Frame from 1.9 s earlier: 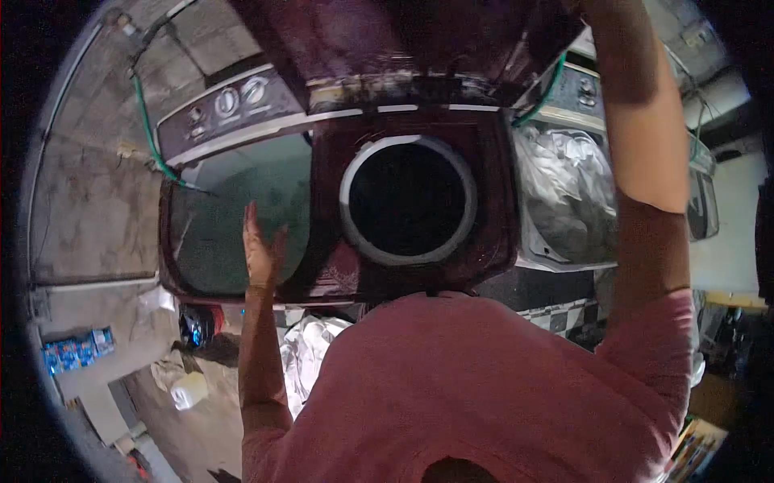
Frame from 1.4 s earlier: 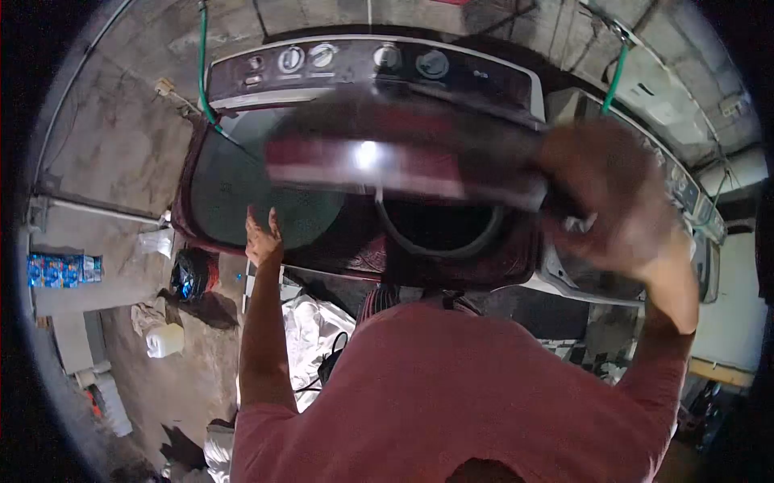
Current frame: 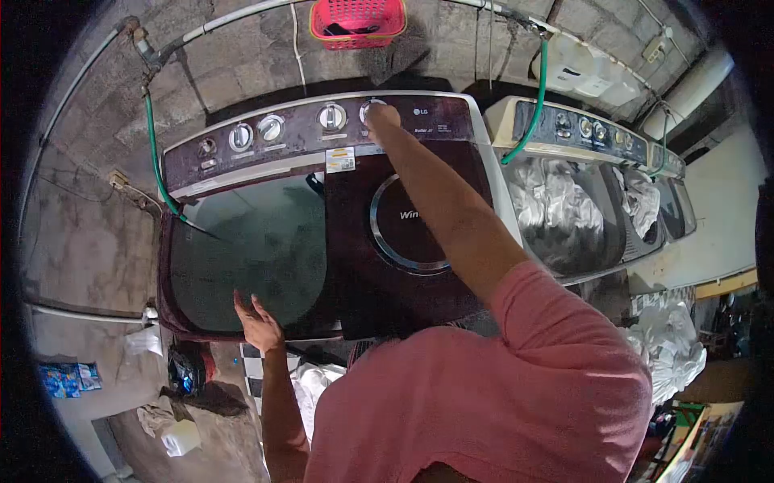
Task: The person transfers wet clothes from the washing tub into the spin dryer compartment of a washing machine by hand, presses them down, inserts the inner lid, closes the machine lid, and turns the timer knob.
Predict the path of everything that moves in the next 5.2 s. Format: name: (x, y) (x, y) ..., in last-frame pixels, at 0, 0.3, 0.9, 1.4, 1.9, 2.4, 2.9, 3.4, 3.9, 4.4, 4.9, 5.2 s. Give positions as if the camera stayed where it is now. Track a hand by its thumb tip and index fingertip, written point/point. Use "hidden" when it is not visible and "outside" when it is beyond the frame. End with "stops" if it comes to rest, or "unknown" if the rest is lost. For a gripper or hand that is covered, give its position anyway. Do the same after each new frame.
left hand: (253, 299)/(238, 295) (249, 298)/(232, 293) (228, 306)/(211, 302) (236, 313)/(213, 301) (231, 309)/(213, 304) (231, 310)/(212, 303) (230, 311)/(217, 306) (230, 312)/(212, 302) stops
right hand: (354, 116)/(359, 119) (355, 115)/(359, 125) (390, 160)/(388, 175) stops

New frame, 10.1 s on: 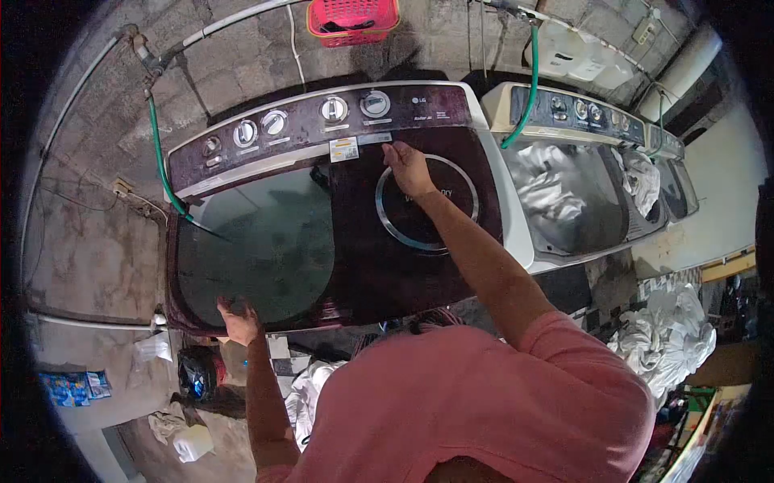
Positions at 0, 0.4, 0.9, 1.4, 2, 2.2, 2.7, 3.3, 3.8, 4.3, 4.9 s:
right hand: (387, 149)/(389, 163) (387, 149)/(389, 163) (386, 150)/(389, 162) (387, 149)/(391, 163) (387, 153)/(386, 159) (388, 154)/(389, 161) (385, 149)/(387, 159) (376, 108)/(373, 104) stops

